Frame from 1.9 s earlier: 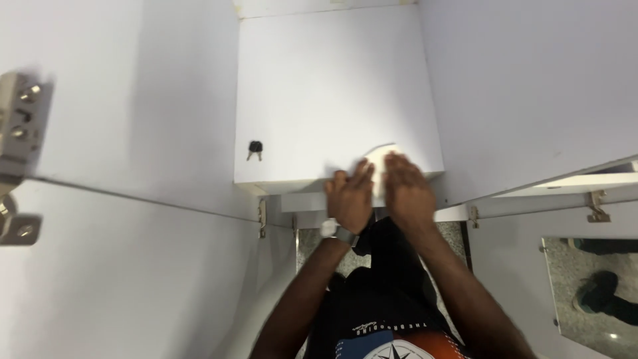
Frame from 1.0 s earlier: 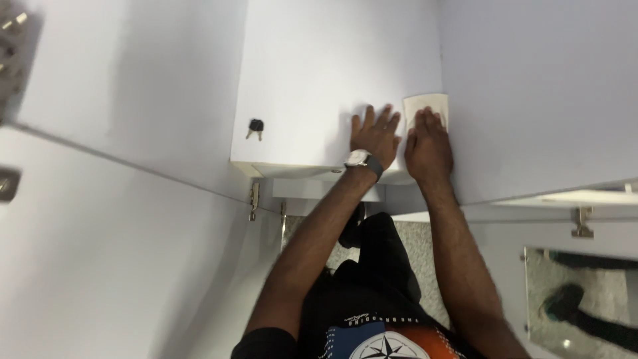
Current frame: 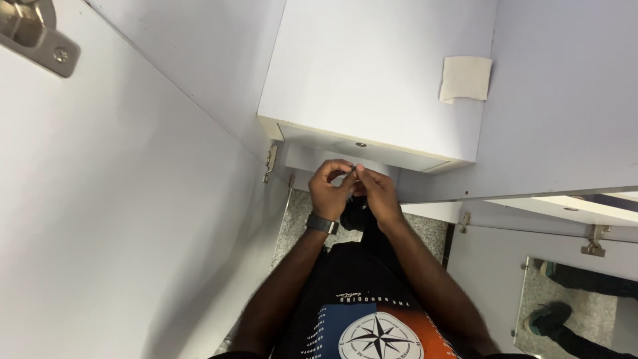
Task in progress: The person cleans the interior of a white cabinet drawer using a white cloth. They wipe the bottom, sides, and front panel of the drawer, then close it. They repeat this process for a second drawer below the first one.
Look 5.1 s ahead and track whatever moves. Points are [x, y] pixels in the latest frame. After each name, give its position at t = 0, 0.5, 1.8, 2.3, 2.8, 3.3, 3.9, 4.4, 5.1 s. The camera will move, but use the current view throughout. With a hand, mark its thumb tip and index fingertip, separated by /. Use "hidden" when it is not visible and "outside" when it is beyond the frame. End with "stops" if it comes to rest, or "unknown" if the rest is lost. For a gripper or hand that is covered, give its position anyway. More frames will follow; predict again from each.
white drawer: [361, 150] [361, 150] [361, 150] [361, 150] [361, 150] [361, 150] [366, 175] [367, 172] [377, 174]
left hand: [355, 172]/[347, 169] [352, 177]/[347, 171] [353, 175]/[353, 165] [351, 169]/[352, 168] [346, 166]/[343, 160] [286, 153]/[299, 161] [280, 152]/[300, 155] [278, 151]/[292, 152] [282, 160]/[285, 162]
right hand: [361, 169]/[350, 174] [353, 165]/[350, 162] [359, 160]/[349, 169] [353, 165]/[352, 171] [356, 166]/[359, 171] [412, 191]/[420, 200] [438, 189]/[421, 184] [438, 188]/[418, 186] [439, 201]/[419, 192]

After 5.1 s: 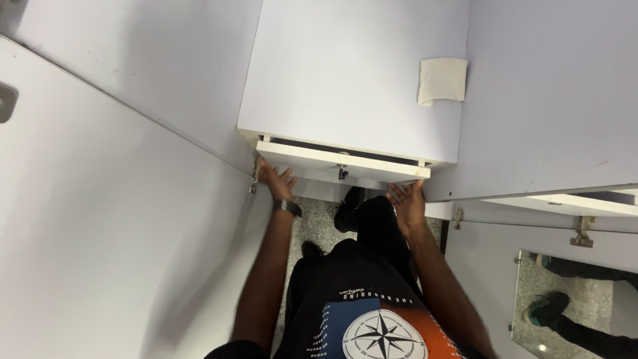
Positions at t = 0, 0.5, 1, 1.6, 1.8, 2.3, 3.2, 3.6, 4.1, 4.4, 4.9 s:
white cloth: [443, 81] [443, 81] [443, 81] [443, 81] [443, 81] [443, 81] [443, 81] [443, 81] [443, 81] [421, 48] [295, 120]
white drawer: [343, 167] [324, 149] [309, 154] [310, 134] [304, 140] [329, 191] [304, 230] [298, 235] [300, 280] stops
left hand: [260, 163]/[266, 164] [316, 154]/[310, 141] [321, 150]/[310, 152] [316, 161]/[307, 163] [309, 167]/[302, 171] [313, 187]/[309, 191] [310, 248]/[306, 252] [314, 260]/[310, 265] [284, 277]/[282, 281] [284, 284]/[284, 284] [300, 283]/[300, 283]
right hand: [423, 179]/[403, 172] [366, 161]/[375, 155] [368, 147]/[375, 155] [359, 162]/[369, 165] [348, 184]/[361, 184] [358, 220]/[346, 194] [358, 277]/[345, 254] [358, 291]/[348, 267] [331, 176]/[327, 146] [363, 49]/[395, 24] [308, 115]/[299, 109]

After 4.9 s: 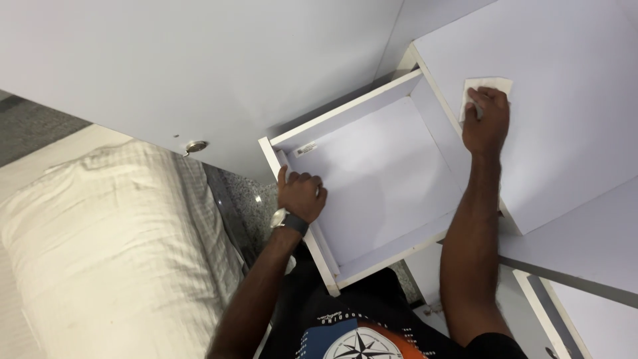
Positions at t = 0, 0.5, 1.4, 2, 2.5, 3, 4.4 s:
white cloth: [485, 94] [447, 100] [418, 87] [355, 106] [347, 129] [325, 145] [313, 170]
left hand: [321, 188]/[318, 188] [395, 169]/[404, 148] [397, 104]/[400, 90] [338, 119]/[340, 114] [331, 126]/[335, 125] [312, 126]/[323, 118] [324, 160]/[317, 156]
right hand: [470, 103]/[469, 92] [442, 119]/[446, 93] [415, 121]/[403, 90] [357, 137]/[344, 107] [348, 128]/[342, 119] [332, 141]/[335, 140] [319, 169]/[322, 164]

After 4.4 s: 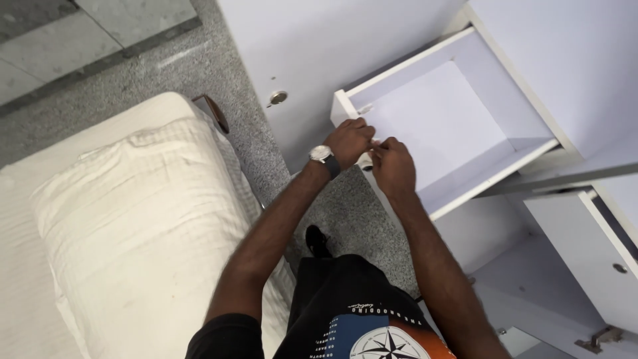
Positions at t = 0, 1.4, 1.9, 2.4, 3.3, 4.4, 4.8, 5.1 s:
white cloth: [367, 157] [379, 167] [410, 178] [416, 189] [438, 159] [426, 175] [433, 172] [442, 166]
left hand: [375, 145]/[367, 142] [373, 165]/[371, 160] [396, 175]/[390, 175] [411, 194]/[405, 192] [423, 165]/[430, 143] [424, 177]/[416, 171] [420, 180]/[423, 168] [433, 174]/[436, 162]
right hand: [370, 155]/[372, 149] [388, 177]/[393, 161] [426, 174]/[430, 163] [424, 193]/[424, 180] [433, 186]/[441, 174] [416, 194]/[419, 187] [420, 186]/[423, 180] [429, 183]/[435, 173]

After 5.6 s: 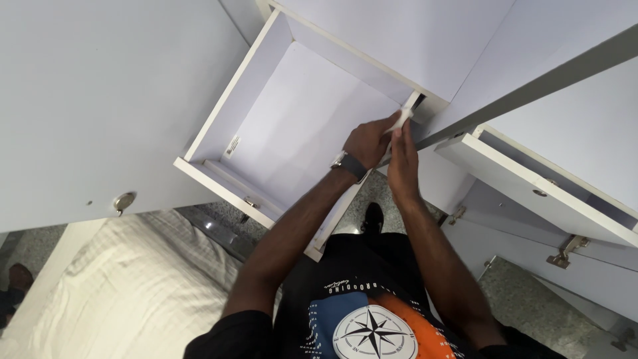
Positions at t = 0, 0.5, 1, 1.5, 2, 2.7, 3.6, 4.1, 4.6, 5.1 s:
white cloth: [401, 121] [393, 111] [341, 207] [337, 230] [312, 129] [313, 117] [291, 192] [287, 182] [311, 104] [350, 122]
left hand: [393, 132]/[397, 108] [387, 130]/[391, 120] [340, 207]/[341, 204] [332, 219]/[333, 210] [312, 139]/[303, 120] [325, 143]/[320, 127] [315, 209]/[304, 194] [311, 203]/[287, 184] [321, 138]/[314, 111] [357, 153]/[350, 127]
right hand: [397, 132]/[403, 121] [379, 118]/[403, 98] [331, 210]/[345, 186] [342, 226]/[337, 203] [328, 143]/[321, 108] [320, 126]/[317, 116] [305, 194]/[291, 180] [307, 178]/[284, 178] [330, 113]/[322, 96] [356, 143]/[354, 126]

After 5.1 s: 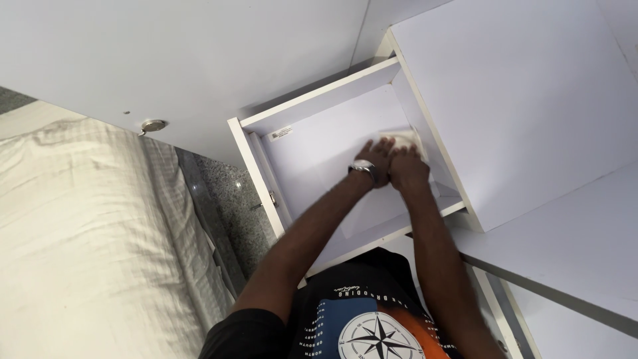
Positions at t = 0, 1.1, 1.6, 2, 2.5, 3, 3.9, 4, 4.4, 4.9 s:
white cloth: [401, 144] [346, 251] [330, 288] [311, 245] [271, 175] [269, 171] hidden hidden hidden hidden
left hand: [389, 176]/[396, 147] [340, 256]/[338, 248] [319, 291]/[321, 285] [315, 269]/[312, 252] [261, 194]/[269, 177] [290, 200]/[283, 180] [238, 200]/[227, 197] [234, 201]/[221, 200] [245, 220]/[231, 222] [268, 273]/[257, 265]
right hand: [395, 166]/[401, 149] [351, 261]/[354, 253] [323, 286]/[325, 288] [317, 253]/[310, 247] [294, 195]/[278, 178] [287, 189]/[277, 176] [234, 202]/[234, 187] [233, 202]/[233, 189] [262, 224]/[267, 224] [283, 270]/[288, 268]

